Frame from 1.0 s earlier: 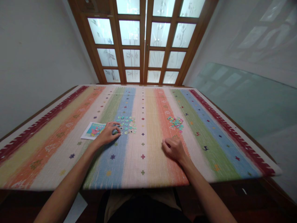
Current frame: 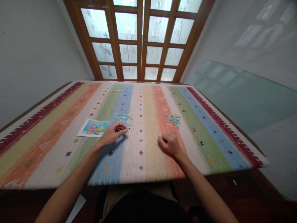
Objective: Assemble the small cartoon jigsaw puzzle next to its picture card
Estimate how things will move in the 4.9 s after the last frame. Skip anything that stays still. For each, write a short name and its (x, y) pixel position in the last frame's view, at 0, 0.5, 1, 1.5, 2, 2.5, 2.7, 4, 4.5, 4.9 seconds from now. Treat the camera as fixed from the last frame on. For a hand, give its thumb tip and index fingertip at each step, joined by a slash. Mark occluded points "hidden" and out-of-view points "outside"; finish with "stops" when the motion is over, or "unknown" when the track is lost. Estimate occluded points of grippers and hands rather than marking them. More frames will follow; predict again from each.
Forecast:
small jigsaw piece: (127, 129) (146, 141) (148, 140) (149, 139) (149, 138) (148, 138) (150, 138) (151, 139) stops
small jigsaw piece: hidden hidden hidden hidden (116, 125) (146, 138) (148, 138) stops
left hand: (126, 131)/(125, 129) (145, 139)/(144, 138) (135, 133)/(135, 134) (118, 126)/(119, 124) (120, 126)/(119, 127) (146, 137)/(147, 137) (149, 138)/(147, 137) (146, 144)/(150, 144) (146, 144)/(151, 141) (146, 145)/(149, 144)
right hand: (161, 137)/(165, 145) (146, 143)/(145, 139) (148, 142)/(148, 141) (149, 141)/(149, 139) (151, 137)/(150, 136) (149, 139)/(148, 141) (150, 138)/(150, 141) (152, 137)/(153, 139) (151, 138)/(152, 139) (152, 142)/(152, 141)

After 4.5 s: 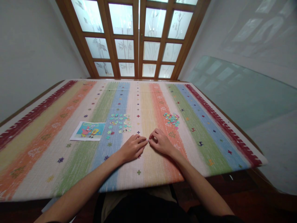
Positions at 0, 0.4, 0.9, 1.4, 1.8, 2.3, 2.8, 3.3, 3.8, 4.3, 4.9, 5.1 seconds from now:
small jigsaw piece: hidden hidden hidden hidden (126, 130) (145, 138) (143, 143) (144, 143) stops
left hand: (144, 147)/(149, 143) (144, 148)/(147, 146) (144, 147)/(147, 146) (125, 132)/(126, 130) (124, 131)/(125, 132) (145, 140)/(145, 138) (143, 145)/(145, 142) (142, 144)/(145, 144) (143, 144)/(145, 144) (142, 144)/(145, 144) (143, 145)/(145, 147) (144, 147)/(146, 147)
right hand: (149, 140)/(150, 140) (150, 143)/(150, 143) (149, 144)/(149, 143) (150, 144)/(149, 143) (150, 144)/(149, 142) (147, 142)/(146, 138) (150, 142)/(148, 141) (149, 142)/(150, 143) (149, 142)/(150, 143) (151, 144)/(150, 145) stops

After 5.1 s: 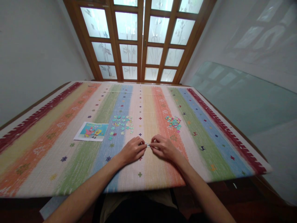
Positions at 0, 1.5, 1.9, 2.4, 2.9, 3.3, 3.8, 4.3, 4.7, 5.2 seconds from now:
small jigsaw piece: hidden hidden hidden hidden (130, 119) (131, 119) (140, 140) (144, 145) stops
left hand: (146, 149)/(148, 149) (113, 124)/(113, 125) (112, 124)/(113, 125) (125, 122)/(126, 121) (131, 121)/(131, 122) (131, 121)/(132, 121) (138, 140)/(140, 142) (143, 144)/(144, 145) (142, 144)/(145, 146) (144, 145)/(145, 148)

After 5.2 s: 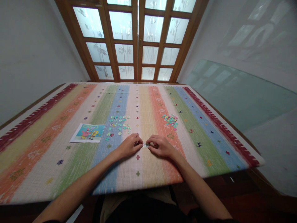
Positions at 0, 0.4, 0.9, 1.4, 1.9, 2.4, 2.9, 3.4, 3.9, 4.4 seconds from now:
small jigsaw piece: hidden hidden hidden hidden hidden hidden (111, 124) (111, 124) (134, 143) (138, 145)
left hand: (141, 145)/(142, 147) (144, 145)/(145, 146) (146, 147)/(148, 148) (146, 148)/(148, 147) (146, 147)/(147, 148) (140, 147)/(142, 138) (109, 125)/(110, 124) (112, 125)/(110, 125) (132, 145)/(134, 143) (139, 149)/(140, 145)

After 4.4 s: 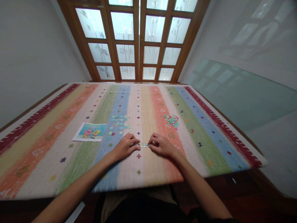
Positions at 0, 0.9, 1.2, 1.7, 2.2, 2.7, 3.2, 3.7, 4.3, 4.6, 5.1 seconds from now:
small jigsaw piece: hidden hidden hidden hidden hidden hidden hidden (125, 117) (126, 116) (128, 117) (136, 144)
left hand: (140, 148)/(141, 144) (139, 144)/(140, 145) (138, 144)/(140, 145) (139, 144)/(138, 145) (138, 141)/(138, 143) (140, 144)/(138, 145) (141, 144)/(138, 145) (131, 128)/(132, 128) (125, 117)/(126, 117) (127, 117)/(126, 118) (135, 144)/(135, 145)

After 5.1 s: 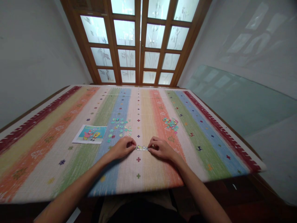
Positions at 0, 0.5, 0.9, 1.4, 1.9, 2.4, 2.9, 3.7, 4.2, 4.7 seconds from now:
small jigsaw piece: hidden hidden hidden hidden hidden hidden (129, 127) (131, 127) (131, 140) (133, 148)
left hand: (135, 147)/(135, 148) (135, 147)/(135, 149) (134, 147)/(135, 148) (136, 147)/(135, 149) (138, 147)/(135, 148) (138, 147)/(136, 149) (132, 136)/(132, 136) (130, 127)/(130, 128) (129, 142)/(132, 139) (132, 146)/(134, 148)

